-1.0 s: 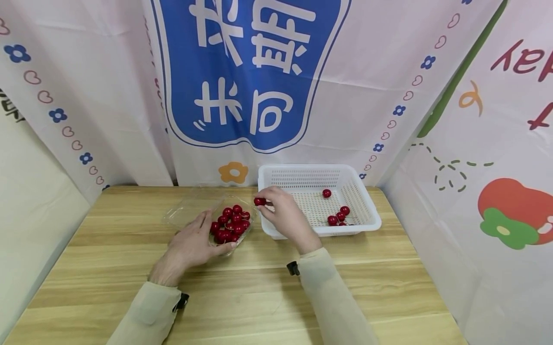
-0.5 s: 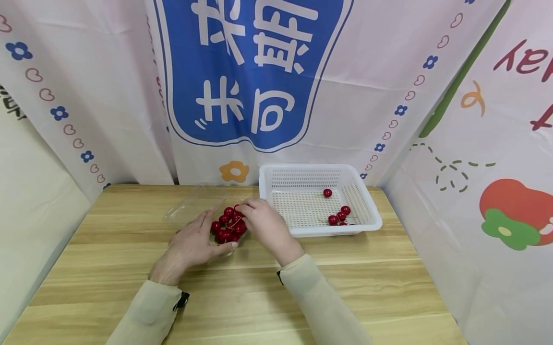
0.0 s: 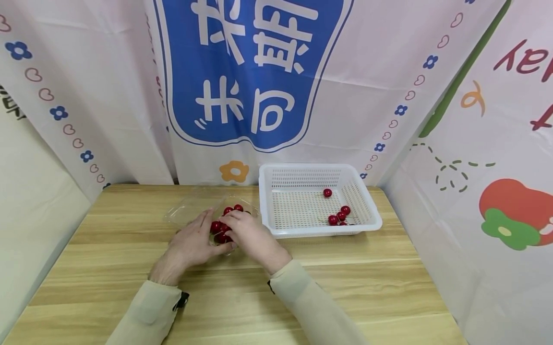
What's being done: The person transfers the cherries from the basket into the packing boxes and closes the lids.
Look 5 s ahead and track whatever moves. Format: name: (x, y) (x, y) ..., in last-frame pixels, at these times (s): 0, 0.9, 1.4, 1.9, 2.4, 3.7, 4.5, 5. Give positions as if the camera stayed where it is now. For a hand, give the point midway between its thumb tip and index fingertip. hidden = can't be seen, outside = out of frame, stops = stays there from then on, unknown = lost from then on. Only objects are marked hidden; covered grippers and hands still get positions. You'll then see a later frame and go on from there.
red cherry: (334, 219) (334, 219) (334, 219) (334, 219) (333, 221) (311, 205) (288, 200) (271, 201)
right hand: (216, 226) (268, 193) (295, 191) (313, 205) (320, 218) (302, 210) (274, 204) (257, 203)

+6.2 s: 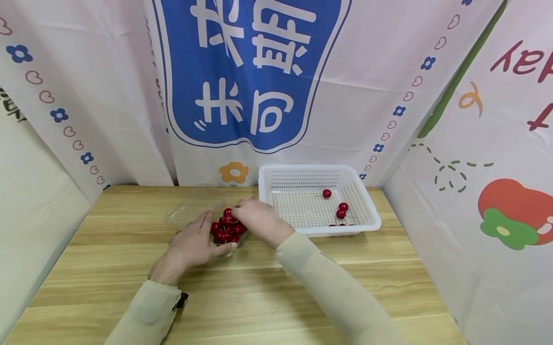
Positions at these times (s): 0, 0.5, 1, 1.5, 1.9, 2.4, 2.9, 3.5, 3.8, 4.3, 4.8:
pair of red cherries: (341, 214) (341, 214) (341, 214) hidden hidden hidden (340, 213) (339, 213) (333, 209) (324, 205) (307, 203)
right hand: (231, 218) (237, 207) (265, 198) (292, 196) (306, 196) (323, 205) (332, 214) (330, 217) (324, 213) (313, 208) (296, 205)

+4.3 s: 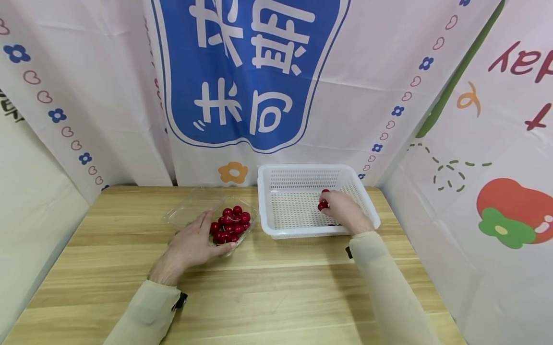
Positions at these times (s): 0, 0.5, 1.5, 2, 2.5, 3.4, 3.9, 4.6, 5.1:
pair of red cherries: (323, 205) (306, 203) (272, 200) (252, 201) (237, 201) (232, 211) stops
right hand: (312, 208) (295, 205) (261, 201) (243, 202) (227, 203) (229, 201) (252, 194) (290, 208) (312, 219)

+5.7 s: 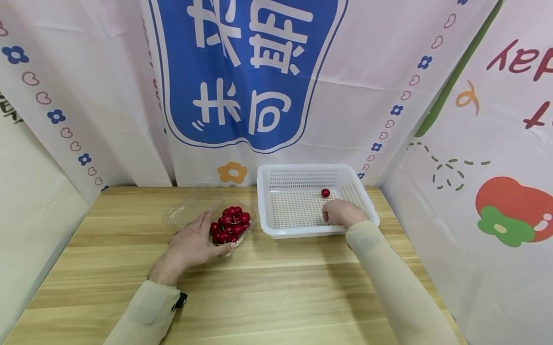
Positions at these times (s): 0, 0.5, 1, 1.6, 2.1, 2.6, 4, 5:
red cherry: (329, 220) (325, 217) (313, 210) (293, 205) (277, 204) (261, 204) (219, 225) hidden
right hand: (323, 222) (319, 223) (303, 214) (281, 209) (264, 206) (249, 206) (207, 222) (263, 199)

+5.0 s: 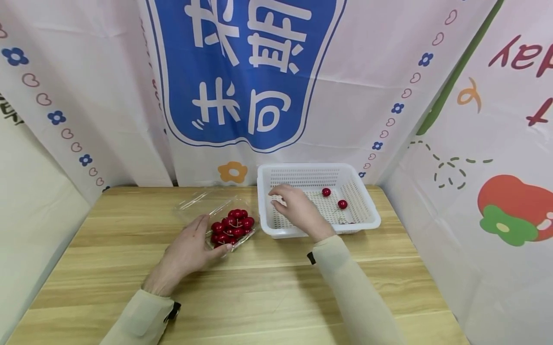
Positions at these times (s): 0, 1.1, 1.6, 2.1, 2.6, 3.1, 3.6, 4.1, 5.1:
red cherry: (342, 204) hidden hidden (333, 208) (323, 204) (307, 199) (290, 195) (268, 199) (229, 219)
right hand: (263, 199) (310, 204) (322, 205) (324, 212) (312, 206) (295, 201) (278, 196) (256, 199) (218, 219)

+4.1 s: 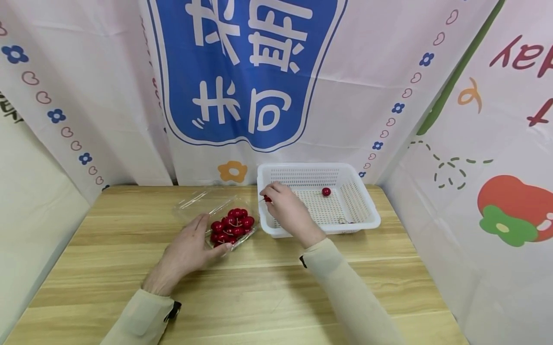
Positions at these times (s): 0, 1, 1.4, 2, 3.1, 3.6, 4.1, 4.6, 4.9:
red cherry: (268, 198) (229, 219) (217, 228) hidden hidden hidden hidden hidden hidden
right hand: (256, 198) (218, 219) (209, 226) (226, 210) (288, 208) (309, 213) (328, 220) (327, 225) (320, 222)

